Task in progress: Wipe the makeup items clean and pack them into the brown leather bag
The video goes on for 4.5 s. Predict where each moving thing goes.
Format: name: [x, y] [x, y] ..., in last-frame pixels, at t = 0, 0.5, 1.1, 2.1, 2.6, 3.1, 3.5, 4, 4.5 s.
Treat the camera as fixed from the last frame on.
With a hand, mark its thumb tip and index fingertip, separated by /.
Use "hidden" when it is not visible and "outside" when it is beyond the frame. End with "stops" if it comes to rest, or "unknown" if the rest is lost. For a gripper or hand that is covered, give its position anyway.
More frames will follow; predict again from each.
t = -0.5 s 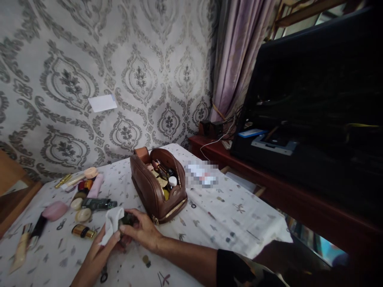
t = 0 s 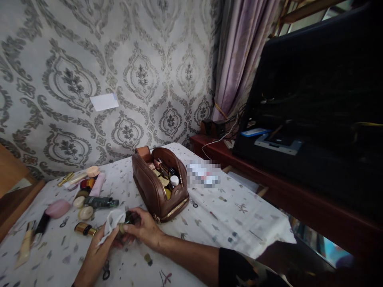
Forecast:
small jar with dark green lid: [127, 222] [127, 221] [126, 220] [123, 224] [122, 219] [123, 222] [130, 230] [123, 220] [124, 220]
white wipe: [113, 222] [115, 222] [113, 220] [114, 224] [108, 221] [115, 226] [120, 230] [105, 221] [104, 224]
left hand: [118, 225]/[119, 223] [112, 227]/[117, 220] [118, 225]/[122, 220] [124, 231]/[122, 220] [119, 225]/[117, 228] unknown
right hand: [121, 229]/[126, 214] [123, 224]/[129, 214] [120, 227]/[122, 216] [122, 219]/[123, 213] [119, 227]/[124, 217] [116, 234]/[124, 220] [121, 241]/[121, 226] [116, 232]/[121, 221] [117, 235]/[125, 216]

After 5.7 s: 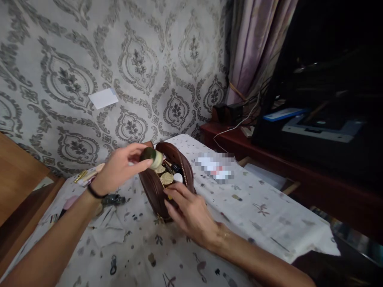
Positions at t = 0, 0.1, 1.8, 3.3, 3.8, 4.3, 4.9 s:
small jar with dark green lid: [152, 158] [160, 159] hidden hidden hidden hidden hidden
left hand: [152, 161]/[150, 153] [161, 160]/[158, 154] [158, 194]/[165, 187] [162, 179]/[157, 186] [165, 178]/[157, 188] [131, 167]/[135, 176] [105, 204]/[110, 196]
right hand: [168, 199]/[162, 191] [169, 203]/[162, 193] [172, 237]/[167, 238] [171, 239]/[168, 245] [171, 238]/[168, 241] [171, 241]/[171, 248] [168, 240]/[167, 247]

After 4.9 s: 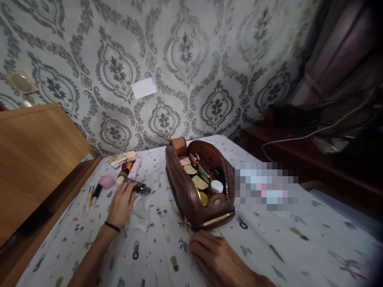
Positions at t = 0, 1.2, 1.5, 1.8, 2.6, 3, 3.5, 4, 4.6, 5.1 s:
white wipe: [139, 215] [139, 215] [139, 215] [139, 215] [139, 215] [133, 218] [131, 201] [125, 223] [128, 219] [128, 204]
green bottle with green cap: [139, 188] [140, 189] [138, 190] [138, 190] [144, 199] [150, 201] [146, 219] [141, 221] stops
left hand: [133, 191]/[138, 185] [133, 192]/[141, 185] [131, 191]/[139, 187] [131, 191]/[137, 187] [141, 195]/[143, 188] [135, 215]/[132, 213] [121, 200]/[126, 191] [124, 202]/[127, 199] [118, 194]/[126, 196] [115, 195]/[132, 193]
right hand: [195, 252]/[192, 260] [147, 213]/[145, 212] [145, 213]/[145, 212] [144, 214]/[144, 212] [138, 219]/[144, 207] [145, 218]/[151, 214] [141, 232]/[143, 220] [147, 234]/[142, 213] [143, 233]/[142, 212] [137, 235]/[143, 233]

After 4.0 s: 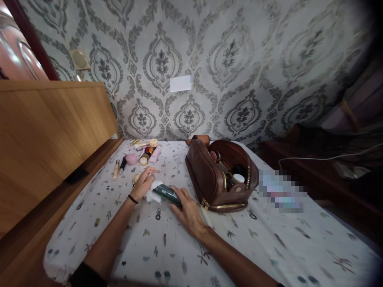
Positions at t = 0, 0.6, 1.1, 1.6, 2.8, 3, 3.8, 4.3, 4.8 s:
white wipe: [153, 192] [156, 189] [158, 178] [159, 181] [168, 180] [167, 186] [161, 182] [168, 183] [170, 184]
green bottle with green cap: [167, 194] [168, 191] [169, 191] [170, 189] [176, 183] [174, 184] [168, 185] [173, 178] [174, 178]
left hand: [155, 175]/[157, 174] [153, 167]/[156, 171] [152, 167]/[162, 170] [156, 169]/[164, 169] [175, 183]/[176, 173] [167, 178]/[176, 175] [159, 170]/[168, 172] [170, 179]/[172, 176] [173, 182]/[177, 180]
right hand: [172, 204]/[169, 187] [171, 201]/[170, 187] [169, 200]/[171, 201] [173, 192]/[170, 198] [177, 196]/[180, 179] [174, 197]/[178, 179] [170, 203]/[173, 185] [173, 197]/[178, 180] [175, 193]/[176, 179]

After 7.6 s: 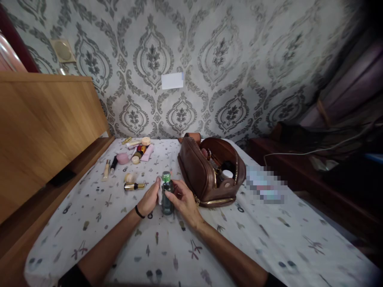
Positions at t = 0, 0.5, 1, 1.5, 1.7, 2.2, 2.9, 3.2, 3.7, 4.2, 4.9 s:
white wipe: [160, 194] [166, 214] [165, 211] [163, 208] [156, 215] [154, 206] [161, 189] [168, 191] [170, 196] [157, 184] [159, 226]
green bottle with green cap: [167, 195] [171, 191] [172, 190] [172, 190] [171, 193] [166, 200] [169, 194] [174, 188] [178, 186] [167, 195] [166, 190]
left hand: [163, 179]/[171, 183] [170, 187]/[174, 191] [174, 205]/[172, 202] [172, 210]/[172, 203] [168, 192]/[174, 199] [163, 181]/[171, 183] [166, 186]/[167, 172] [171, 194]/[175, 180] [175, 200]/[181, 185] [162, 181]/[164, 171] [160, 200]/[167, 205]
right hand: [166, 191]/[166, 183] [174, 183]/[173, 182] [175, 181]/[173, 182] [175, 181]/[172, 184] [175, 181]/[170, 184] [167, 191]/[162, 180] [167, 190]/[167, 175] [175, 182]/[175, 176] [179, 179]/[175, 181] [167, 190]/[164, 185] [168, 191]/[167, 180]

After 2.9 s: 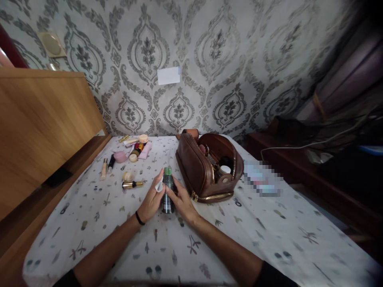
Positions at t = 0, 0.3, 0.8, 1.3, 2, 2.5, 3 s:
white wipe: [159, 187] [166, 189] [169, 193] [155, 181] [158, 224] [147, 227] [160, 223]
green bottle with green cap: [168, 191] [172, 185] [176, 183] [165, 192] [164, 188] [170, 202] [178, 225]
left hand: [164, 184]/[165, 170] [169, 192]/[173, 177] [174, 197]/[179, 182] [160, 179]/[162, 169] [159, 198]/[165, 202] [154, 219]/[149, 200] [171, 217]/[178, 212]
right hand: [165, 187]/[165, 173] [174, 179]/[173, 173] [177, 176]/[173, 178] [165, 188]/[162, 183] [166, 188]/[165, 178] [189, 188]/[185, 192] [182, 229]/[179, 221]

